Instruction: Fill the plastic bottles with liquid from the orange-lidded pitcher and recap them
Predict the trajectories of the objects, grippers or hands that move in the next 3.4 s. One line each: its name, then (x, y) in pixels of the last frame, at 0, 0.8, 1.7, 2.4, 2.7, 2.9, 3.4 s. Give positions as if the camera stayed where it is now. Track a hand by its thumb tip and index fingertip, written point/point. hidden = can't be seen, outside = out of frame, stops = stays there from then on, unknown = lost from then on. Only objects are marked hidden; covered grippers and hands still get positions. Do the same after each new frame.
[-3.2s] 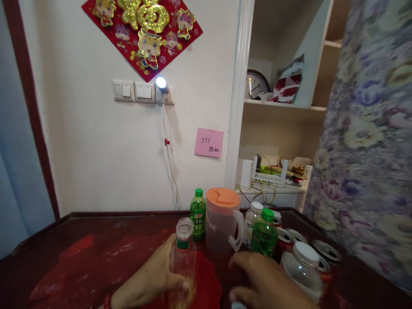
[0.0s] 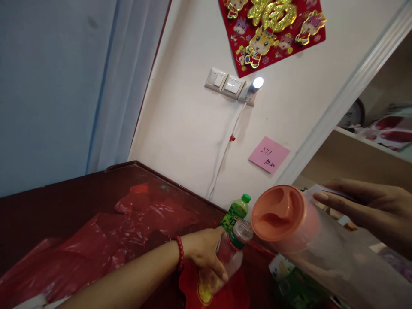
clear pitcher with orange lid: (325, 251) (332, 247) (333, 245) (334, 243) stops
right hand: (318, 197)/(313, 197) (321, 195)/(314, 192) (319, 191)/(311, 189) (320, 192)/(312, 191) (315, 189)/(307, 189) stops

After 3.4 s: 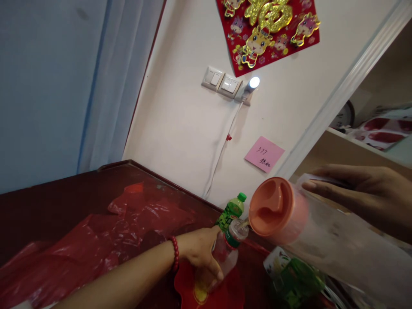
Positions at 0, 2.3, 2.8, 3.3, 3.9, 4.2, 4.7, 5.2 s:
clear pitcher with orange lid: (327, 236) hidden hidden (314, 235) (287, 238) (270, 236) (263, 235) (262, 234)
clear plastic bottle with green neck band: (222, 258) (223, 258) (222, 258) (220, 257) (225, 254) stops
left hand: (220, 289)/(227, 243) (224, 289)/(229, 249) (222, 286)/(228, 246) (224, 284)/(228, 244) (230, 273)/(236, 242) (236, 274)/(239, 241) (232, 269)/(237, 237) (233, 269)/(240, 243)

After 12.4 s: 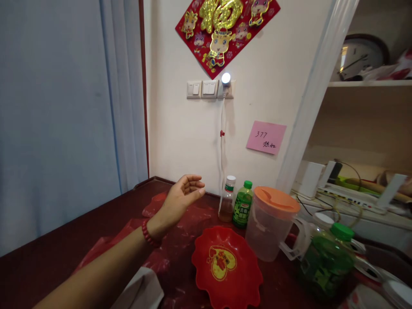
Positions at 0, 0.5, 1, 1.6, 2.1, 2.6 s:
left hand: (204, 190)/(201, 180) (209, 242)/(213, 224) (200, 242)/(210, 233) (217, 224)/(217, 224) (224, 223)/(221, 196) (217, 202)/(196, 169)

